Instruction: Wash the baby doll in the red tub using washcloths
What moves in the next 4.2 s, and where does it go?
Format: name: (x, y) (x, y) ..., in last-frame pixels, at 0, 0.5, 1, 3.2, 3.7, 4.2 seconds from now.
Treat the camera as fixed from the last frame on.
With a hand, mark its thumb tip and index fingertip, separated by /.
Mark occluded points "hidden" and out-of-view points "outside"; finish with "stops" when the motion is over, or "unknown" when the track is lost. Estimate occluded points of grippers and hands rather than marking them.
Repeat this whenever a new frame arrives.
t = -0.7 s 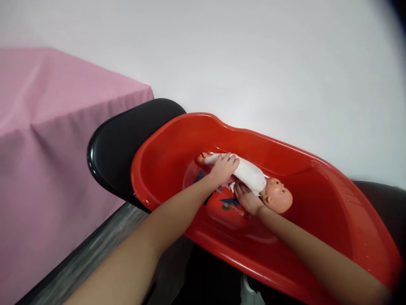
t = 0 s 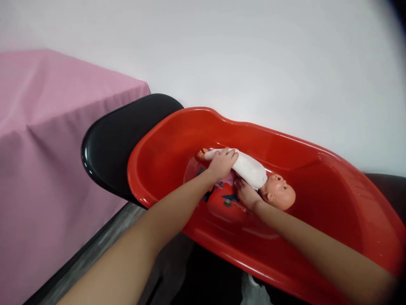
white washcloth: (237, 180) (242, 181) (267, 191) (277, 236) (282, 224) (289, 201)
left hand: (233, 160)/(237, 154) (233, 159)/(236, 154) (233, 159)/(237, 155) (236, 176)/(238, 178) unknown
right hand: (238, 187)/(231, 184) (251, 198)/(245, 197) (273, 200)/(263, 196) (289, 232)/(285, 233) (279, 214)/(281, 214) (305, 193)/(304, 206)

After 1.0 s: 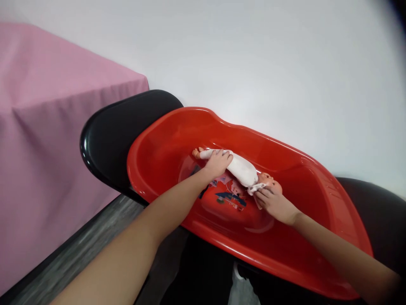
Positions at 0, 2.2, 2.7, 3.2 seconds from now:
white washcloth: (256, 190) (262, 229) (267, 220) (274, 198)
left hand: (227, 160)/(231, 156) (229, 175)/(231, 177) unknown
right hand: (260, 198)/(252, 194) (273, 226)/(269, 228) (265, 210)/(267, 211) (288, 191)/(286, 203)

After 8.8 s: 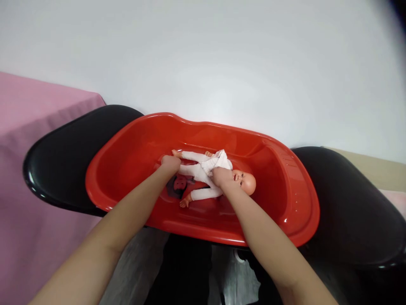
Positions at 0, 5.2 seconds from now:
white washcloth: (217, 164) (203, 163)
right hand: (212, 175)/(213, 177) (201, 158)/(201, 159)

